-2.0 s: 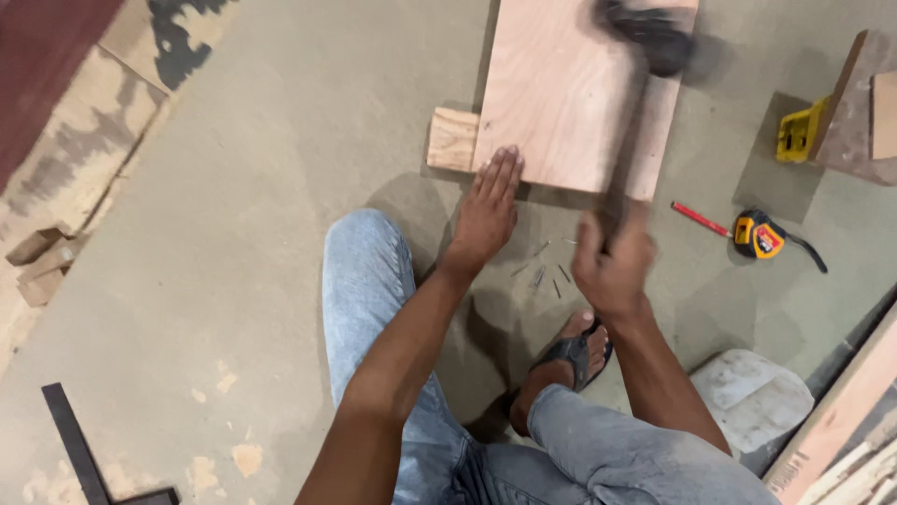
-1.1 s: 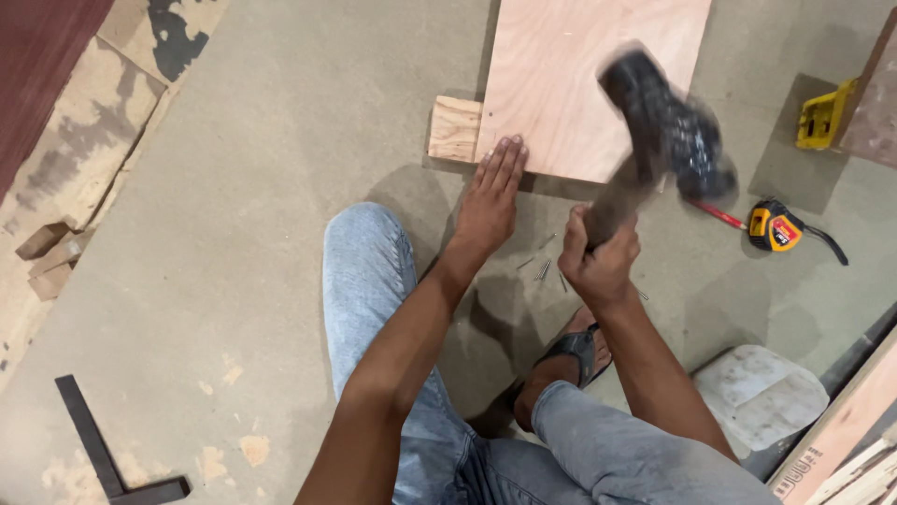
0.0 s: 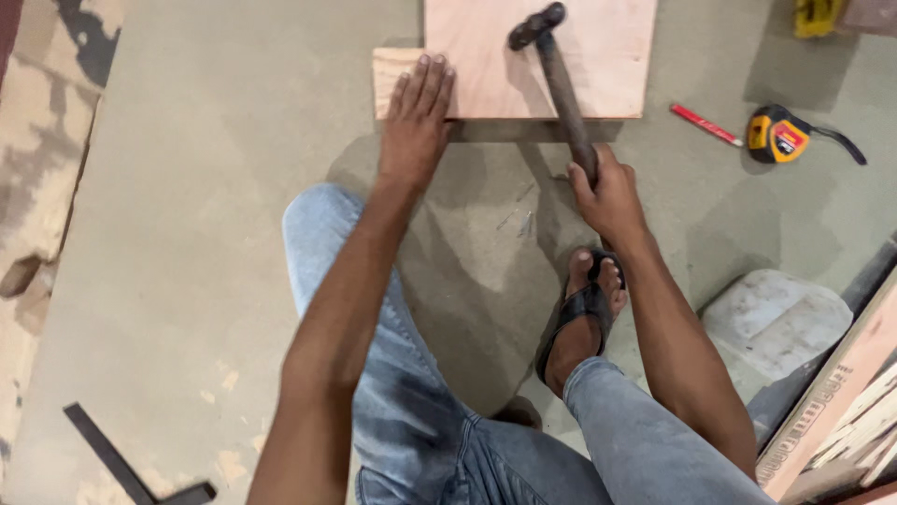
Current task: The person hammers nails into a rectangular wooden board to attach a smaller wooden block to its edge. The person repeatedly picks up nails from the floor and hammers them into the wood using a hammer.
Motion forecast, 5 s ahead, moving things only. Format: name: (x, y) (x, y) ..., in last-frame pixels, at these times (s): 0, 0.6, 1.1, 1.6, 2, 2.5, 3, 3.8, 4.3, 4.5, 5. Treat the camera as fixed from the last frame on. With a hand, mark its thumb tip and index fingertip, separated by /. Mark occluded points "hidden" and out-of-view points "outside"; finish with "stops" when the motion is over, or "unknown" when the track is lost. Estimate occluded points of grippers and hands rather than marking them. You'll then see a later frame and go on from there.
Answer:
ball-peen hammer: (566, 109) (663, 148) (660, 145) (670, 146) (656, 143) (634, 143) (630, 146) (654, 141) (652, 121) outside (754, 239)
left hand: (455, 127)/(457, 78) (534, 213)/(537, 211) (522, 226)/(525, 218) (547, 104)/(547, 96) (544, 91)/(546, 79) (553, 92)/(553, 78) (553, 103)/(553, 88) (546, 108)/(549, 95) (519, 144)/(537, 91) (515, 148)/(533, 95) (507, 144)/(529, 91)
right hand: (570, 165)/(581, 159) (640, 192)/(639, 201) (639, 199)/(637, 204) (642, 196)/(639, 206) (632, 195)/(629, 205) (617, 198)/(619, 207) (631, 216)/(653, 201) (645, 220)/(665, 213) (647, 204)/(666, 199) (718, 227)/(728, 218) (653, 212)/(672, 200)

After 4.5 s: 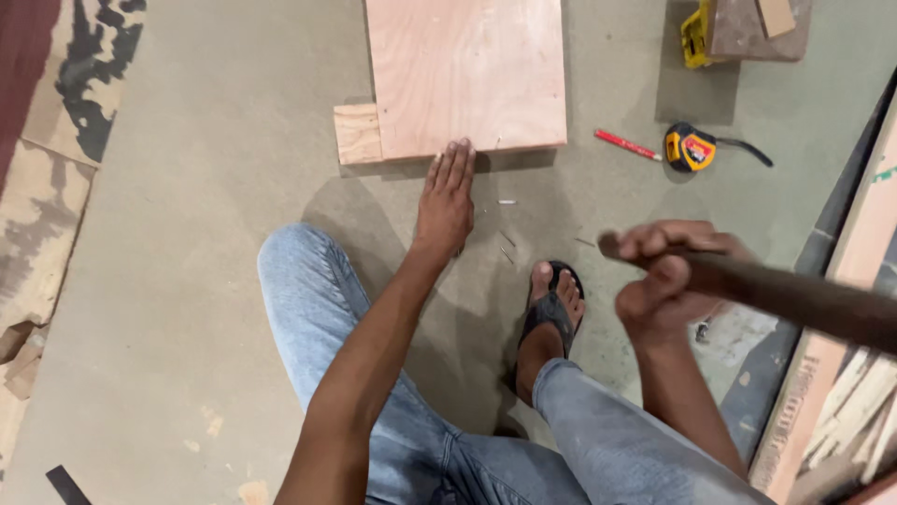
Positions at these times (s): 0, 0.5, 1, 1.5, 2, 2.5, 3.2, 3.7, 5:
ball-peen hammer: (785, 295) (667, 254) (530, 190) (524, 188) (559, 177) (532, 171) (583, 145) (546, 153) (488, 143)
left hand: (463, 199)/(469, 152) (455, 196)/(466, 150) (455, 197)/(467, 151) (455, 197)/(467, 150) (454, 197)/(467, 152) (450, 200)/(463, 153) (518, 141)/(502, 86) (400, 151)/(405, 115) (447, 237)/(450, 232)
right hand: (626, 247)/(634, 238) (579, 241)/(593, 228) (560, 229)/(562, 233) (545, 247)/(560, 235) (554, 242)/(568, 229) (546, 229)/(562, 220) (566, 193)/(568, 204) (542, 187)/(539, 198) (495, 205)/(493, 187)

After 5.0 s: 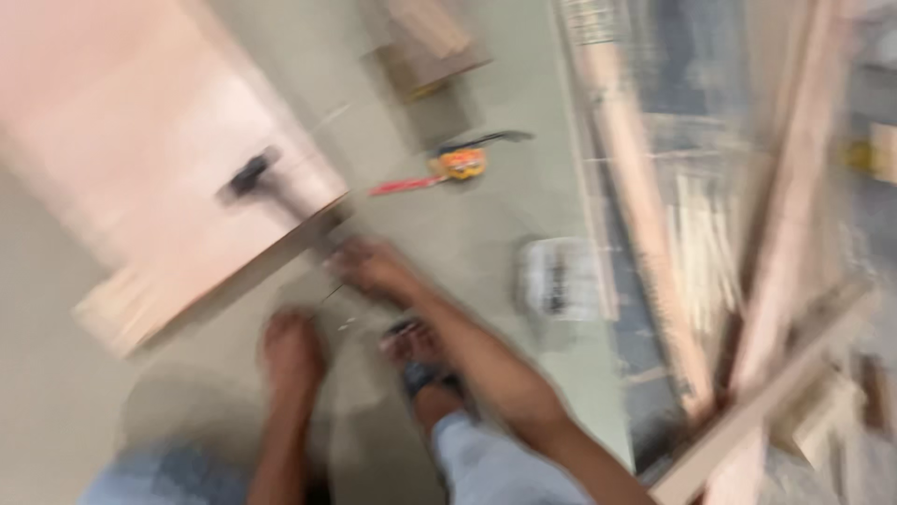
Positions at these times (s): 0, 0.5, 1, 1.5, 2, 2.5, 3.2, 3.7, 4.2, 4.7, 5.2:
ball-peen hammer: (301, 217) (355, 201) (329, 211) (328, 206) (334, 209) (324, 217) (503, 252) (488, 223) (505, 234) (384, 246) (314, 234)
right hand: (341, 271)/(330, 255) (368, 242)/(377, 250) (350, 243)/(355, 246) (345, 242)/(355, 248) (344, 246)/(352, 249) (355, 272)/(357, 250) (412, 269)/(406, 260) (400, 255)/(396, 251) (377, 271)/(387, 249) (353, 276)/(354, 262) (354, 268)/(359, 254)

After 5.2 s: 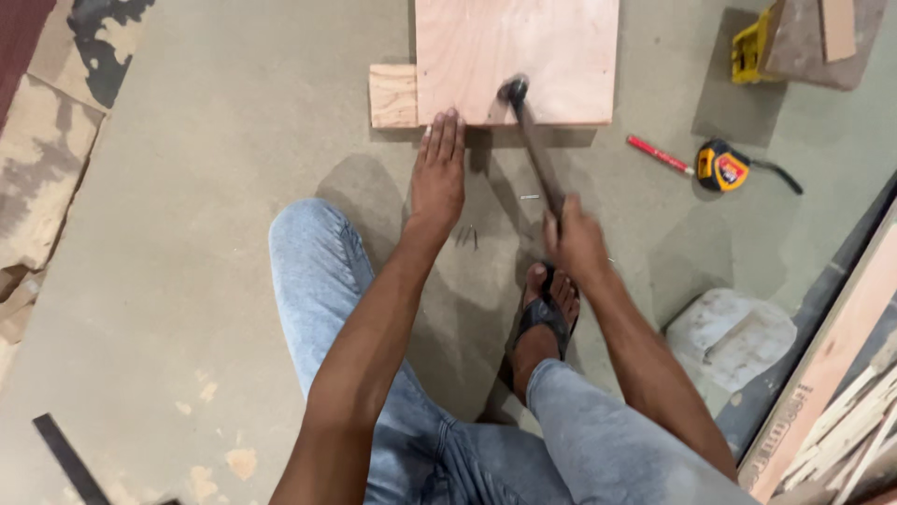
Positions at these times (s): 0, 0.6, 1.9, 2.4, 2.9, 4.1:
ball-peen hammer: (537, 157) (532, 155) (546, 148) (553, 139) (568, 89) (707, 17)
left hand: (450, 162)/(457, 117) (446, 166)/(455, 119) (482, 86)/(481, 78) (481, 77)/(479, 70) (484, 83)/(481, 73) (478, 157)/(472, 120)
right hand: (547, 207)/(561, 197) (543, 210)/(557, 202) (548, 193)/(553, 191) (550, 187)/(555, 190) (569, 157)/(586, 132) (657, 88)/(666, 81)

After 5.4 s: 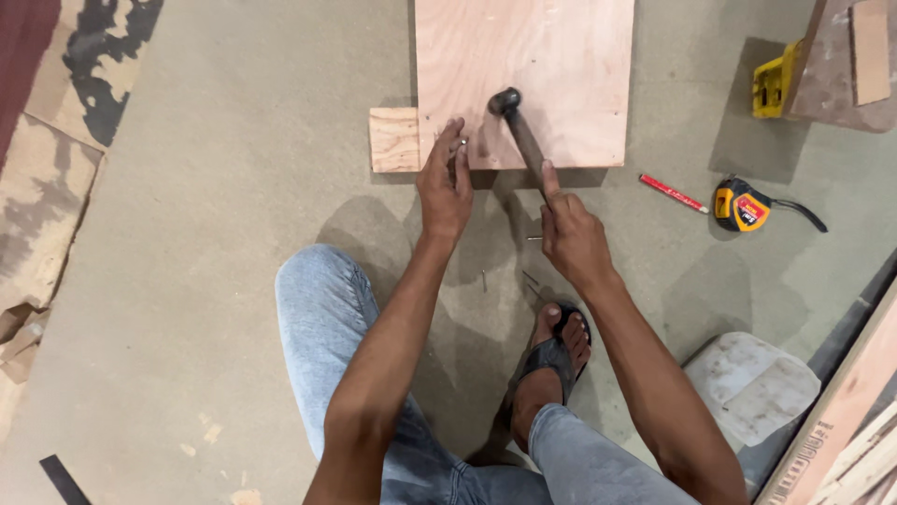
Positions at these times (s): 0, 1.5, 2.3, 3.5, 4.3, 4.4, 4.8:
ball-peen hammer: (533, 157) (614, 125) (546, 162) (675, 218) (678, 272) (530, 175) (599, 198)
small steel nail: (462, 142) (496, 109) hidden (498, 120) stops
left hand: (461, 149)/(458, 122) (493, 116)/(495, 104) (472, 203)/(477, 160) (466, 204)/(477, 163) stops
right hand: (547, 210)/(549, 163) (601, 196)/(646, 138) (565, 202)/(581, 190) (585, 221)/(598, 212) (586, 252)/(601, 232) (548, 228)/(562, 215) (562, 232)/(572, 224)

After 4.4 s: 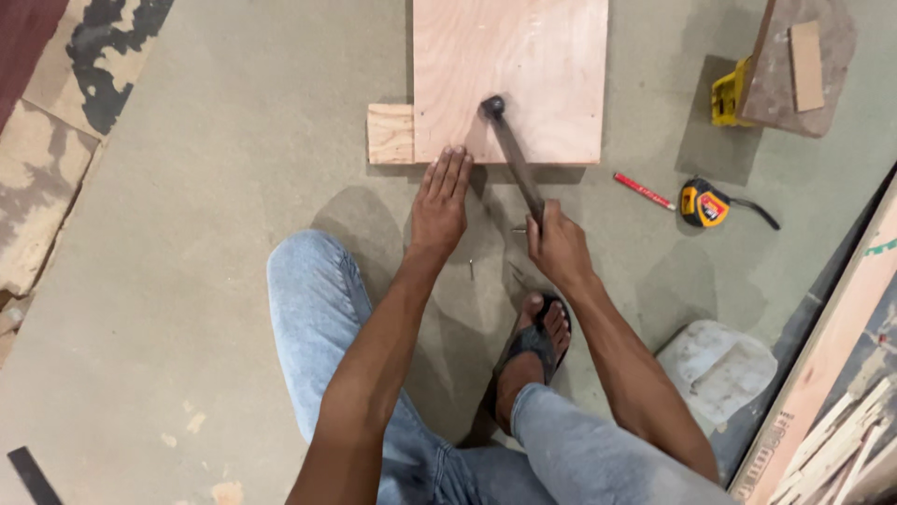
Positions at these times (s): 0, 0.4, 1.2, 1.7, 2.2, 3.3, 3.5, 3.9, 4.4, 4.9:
ball-peen hammer: (517, 166) (581, 185) (533, 153) (522, 162) (575, 171) (577, 156) (576, 159) (581, 151) (569, 160) (570, 166)
left hand: (455, 197)/(467, 159) (456, 196)/(466, 159) (454, 190)/(469, 155) (453, 190)/(473, 157) (469, 217)/(478, 199) (526, 179)/(524, 170) (523, 123)/(523, 115) stops
right hand: (535, 215)/(547, 202) (548, 218)/(556, 211) (538, 197)/(549, 189) (535, 210)/(552, 200) (567, 191)/(566, 199) (565, 184)/(565, 190) (564, 193)/(562, 198) (569, 190)/(573, 188) (580, 218)/(598, 208) (577, 215)/(595, 209)

